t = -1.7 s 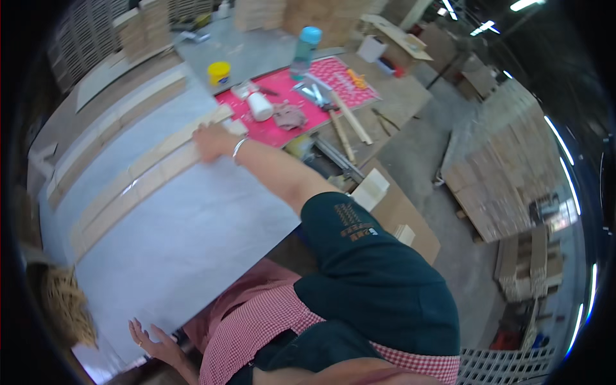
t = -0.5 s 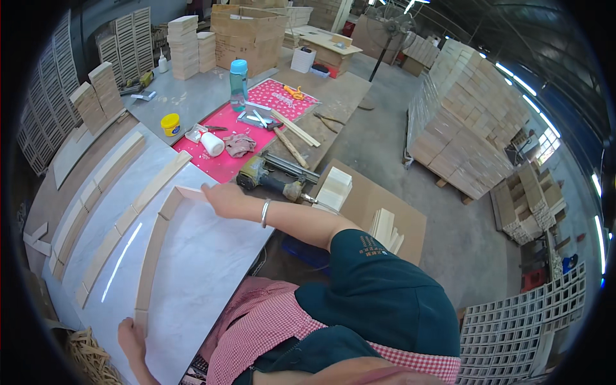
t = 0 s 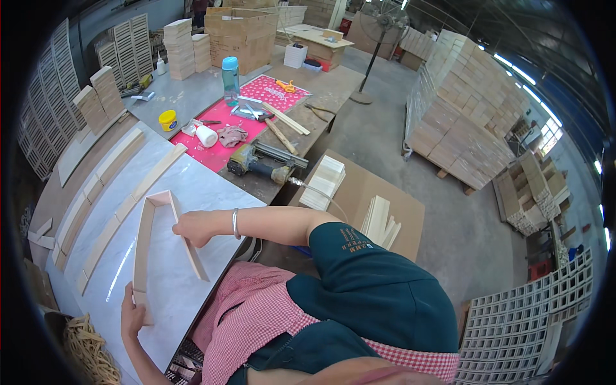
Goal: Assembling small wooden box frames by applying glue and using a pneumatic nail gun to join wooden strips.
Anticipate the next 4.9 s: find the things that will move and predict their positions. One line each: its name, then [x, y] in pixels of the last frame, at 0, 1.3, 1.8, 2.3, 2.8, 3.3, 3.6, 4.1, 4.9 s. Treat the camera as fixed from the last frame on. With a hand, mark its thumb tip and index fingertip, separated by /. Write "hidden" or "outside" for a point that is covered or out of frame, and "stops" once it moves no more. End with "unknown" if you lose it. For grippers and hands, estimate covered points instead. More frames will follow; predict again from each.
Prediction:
foldable wooden box frame: [166, 245] [173, 259] [172, 259] [169, 263] [170, 265] [167, 263] [166, 264] [173, 281] [169, 268]
tan rubber band: hidden hidden hidden hidden hidden hidden hidden [90, 324] [132, 247]
left hand: [137, 309]/[133, 283] [147, 274]/[141, 272] [176, 301]/[144, 280] [174, 300]/[143, 279] [174, 299]/[141, 279] [173, 300]/[141, 275] [174, 297]/[143, 274] [182, 299]/[163, 281] [177, 306]/[142, 282]
right hand: [190, 242]/[189, 237] [182, 272]/[186, 262] [185, 272]/[186, 263] [174, 294]/[161, 298] [180, 294]/[166, 304] [178, 292]/[163, 302] [180, 291]/[167, 301] [100, 333]/[100, 327] [119, 247]/[121, 245]

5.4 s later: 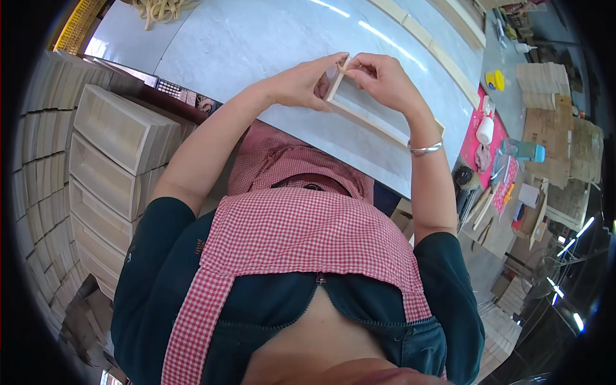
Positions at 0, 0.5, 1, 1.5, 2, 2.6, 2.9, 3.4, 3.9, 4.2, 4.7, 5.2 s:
foldable wooden box frame: [371, 108] [384, 107] [378, 108] [382, 107] [382, 108] [383, 111] [383, 110] [378, 103] [378, 107] [374, 103] stops
tan rubber band: [341, 69] [363, 97] [364, 129] [371, 124] [368, 127] [368, 131] [370, 127] [364, 123] [356, 126] [357, 124] [359, 121] [361, 118]
white glue bottle with red nozzle: [485, 129] [485, 129] [485, 129] [485, 129] [485, 129] [485, 129] [485, 129] [485, 129] [485, 129] [485, 129] [493, 126] [420, 132]
left hand: [323, 110]/[342, 57] [323, 104]/[343, 55] [314, 103]/[335, 55] [321, 94]/[324, 77] [319, 92]/[320, 83] [322, 100]/[323, 86] [320, 87]/[319, 82] [318, 81]/[318, 71] [310, 92]/[316, 72] [296, 93]/[297, 78] [283, 96]/[288, 86] [315, 98]/[315, 79]
right hand: [354, 73]/[356, 77] [348, 138]/[351, 139] [426, 150]/[434, 131] [432, 148]/[434, 137] [436, 153]/[436, 142] [427, 161]/[426, 149] [444, 153]/[437, 146] [440, 135]/[428, 140] [422, 154]/[420, 144] [472, 131]/[481, 131] [492, 124]/[491, 134] [424, 140]/[438, 130]

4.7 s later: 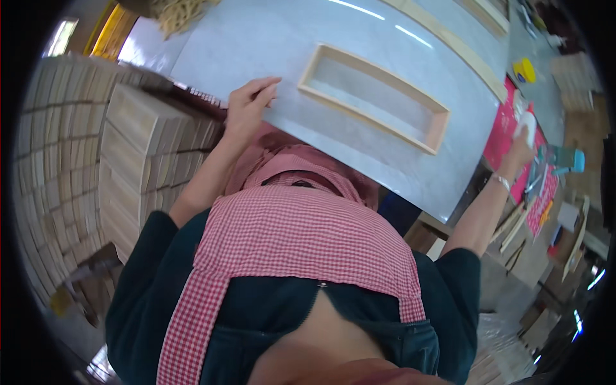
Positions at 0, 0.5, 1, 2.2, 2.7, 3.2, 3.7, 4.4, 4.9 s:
foldable wooden box frame: [375, 96] [375, 96] [371, 82] [363, 86] [370, 89] [377, 94] stops
white glue bottle with red nozzle: [526, 127] [415, 119] [364, 113] [386, 83] [428, 116] [465, 154] [472, 167] [416, 168] [355, 128]
left hand: [273, 90]/[279, 81] [303, 91]/[302, 72] [311, 91]/[311, 77] [307, 94]/[309, 79] [305, 93]/[307, 78] [303, 93]/[304, 76] unknown
right hand: [525, 125]/[526, 138] [419, 130]/[441, 120] [356, 125]/[389, 99] [376, 92]/[409, 72] [419, 122]/[454, 112] [456, 156]/[486, 158] [464, 169]/[492, 171] [411, 177]/[444, 169] [350, 135]/[382, 116]

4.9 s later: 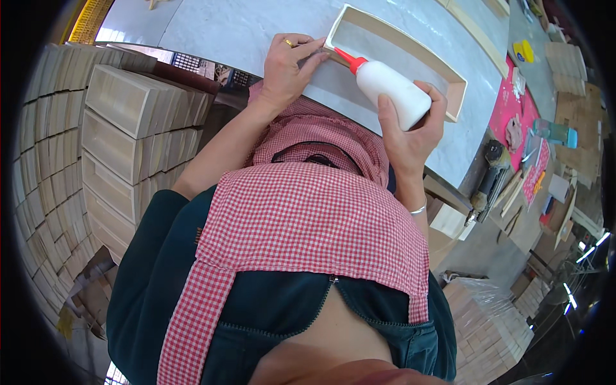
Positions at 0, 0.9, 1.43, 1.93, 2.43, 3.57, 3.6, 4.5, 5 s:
foldable wooden box frame: [397, 58] [401, 63] [405, 65] [418, 66] [394, 56] [395, 52] [398, 55] [401, 66] [402, 66]
white glue bottle with red nozzle: [391, 92] [463, 160] [481, 165] [520, 102] stops
left hand: [324, 57]/[325, 42] [317, 55]/[318, 40] [309, 56]/[309, 40] [316, 59]/[314, 11] [329, 56]/[334, 2] [344, 58]/[340, 9] [343, 56]/[340, 9] [287, 46]/[295, 4] [276, 37]/outside
right hand: [382, 100]/[415, 81] [456, 162]/[482, 163] [482, 168]/[492, 174] [516, 103]/[520, 118] [486, 79]/[491, 61] [426, 121]/[430, 98] [430, 125]/[436, 103] [515, 139]/[513, 144] [468, 245]/[462, 243]

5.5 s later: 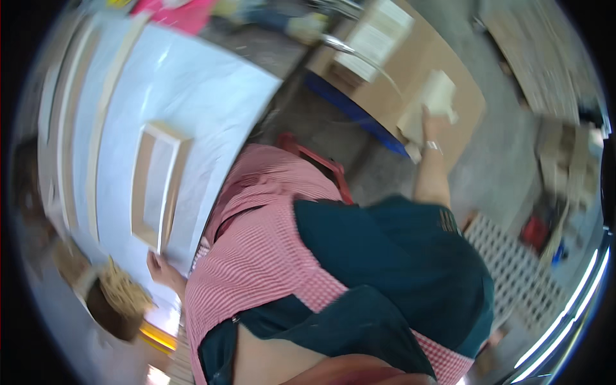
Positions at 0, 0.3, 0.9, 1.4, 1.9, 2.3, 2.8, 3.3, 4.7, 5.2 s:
foldable wooden box frame: [159, 185] [159, 185] [160, 189] [173, 202] [173, 217] [169, 200] [170, 178] [170, 173] [168, 193] [171, 202]
wide wooden panel: [435, 98] [438, 112] [126, 157] [147, 246] [149, 239] [150, 195] [153, 179] [152, 174] [145, 201] [149, 207]
left hand: [156, 254]/[150, 250] [165, 246]/[158, 241] [171, 236]/[165, 234] [168, 235]/[161, 235] [167, 239]/[163, 239] [159, 242]/[156, 241] [159, 218]/[157, 223] [156, 215]/[154, 216] [165, 236]/[160, 236] [163, 241]/[159, 241]
right hand: [425, 107]/[439, 116] [430, 114]/[442, 118] [222, 96]/[179, 75] [176, 166]/[142, 177] [179, 166]/[150, 175] [168, 173]/[159, 166] [164, 162]/[160, 158] [162, 162]/[159, 156] [190, 113]/[191, 109] [197, 129]/[199, 126]

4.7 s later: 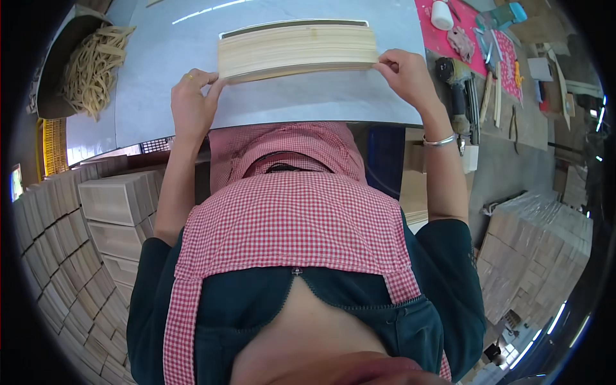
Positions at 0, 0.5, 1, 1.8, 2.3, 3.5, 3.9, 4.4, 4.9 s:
narrow wooden slat: [498, 98] [498, 98] [498, 98] [498, 98] [498, 98] [495, 92] [512, 106] [569, 65] outside
left hand: [222, 84]/[216, 79] [214, 85]/[209, 80] [209, 90]/[206, 84] [210, 78]/[213, 78] [209, 64]/[216, 52] [175, 82]/[178, 76] [174, 82]/[177, 75] [169, 46]/[175, 34] [225, 11]/outside
right hand: [381, 67]/[383, 66] [375, 79]/[377, 81] [371, 82]/[371, 84] [367, 77]/[366, 77] [375, 59]/[372, 55] [489, 124]/[488, 126] [502, 133]/[502, 136] [553, 95]/[559, 102] [430, 31]/[426, 8]

